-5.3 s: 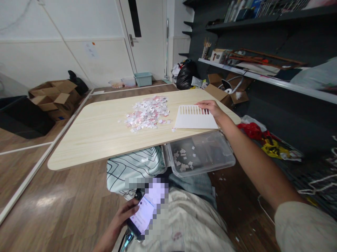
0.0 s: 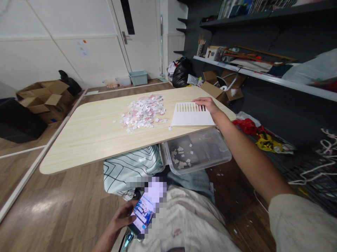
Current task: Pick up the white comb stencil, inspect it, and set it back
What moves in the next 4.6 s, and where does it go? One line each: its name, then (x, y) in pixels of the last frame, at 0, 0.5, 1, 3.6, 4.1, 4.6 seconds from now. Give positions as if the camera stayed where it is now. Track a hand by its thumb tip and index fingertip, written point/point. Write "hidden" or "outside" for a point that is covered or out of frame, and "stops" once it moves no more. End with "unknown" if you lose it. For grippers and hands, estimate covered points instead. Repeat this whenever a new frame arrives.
white comb stencil: (192, 115) (192, 115) (192, 114) (199, 115) stops
right hand: (194, 104)/(193, 103) (194, 104)/(192, 104) (193, 104)/(192, 102) (201, 106)/(201, 104) stops

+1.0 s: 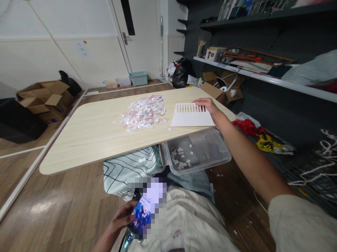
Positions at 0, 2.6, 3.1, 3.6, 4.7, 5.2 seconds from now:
white comb stencil: (192, 115) (199, 115) stops
right hand: (193, 104)/(192, 103) (201, 106)/(201, 105) stops

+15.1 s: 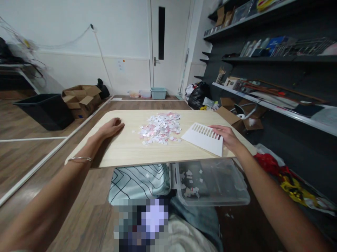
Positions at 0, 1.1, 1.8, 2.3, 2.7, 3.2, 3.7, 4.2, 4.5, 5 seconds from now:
white comb stencil: (205, 138) (206, 139) (210, 155) (213, 172) (201, 173) (188, 175) (178, 178) (176, 181) (163, 164) (130, 163)

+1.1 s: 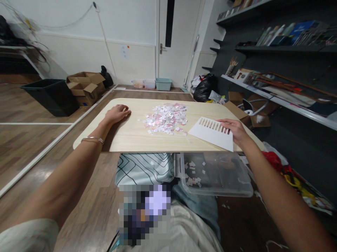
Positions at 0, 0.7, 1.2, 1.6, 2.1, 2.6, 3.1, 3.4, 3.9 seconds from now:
white comb stencil: (213, 132) (216, 149) (219, 165) (207, 165) (194, 166) (183, 168) (182, 171) (171, 153) (137, 149)

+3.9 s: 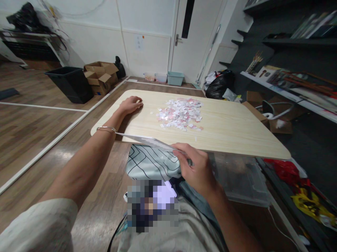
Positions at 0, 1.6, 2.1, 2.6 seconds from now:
white comb stencil: (153, 142) (156, 149) (229, 132) (222, 128)
right hand: (175, 151)/(167, 150) (177, 153)/(169, 152) (243, 119)/(244, 116) (226, 116)/(229, 115)

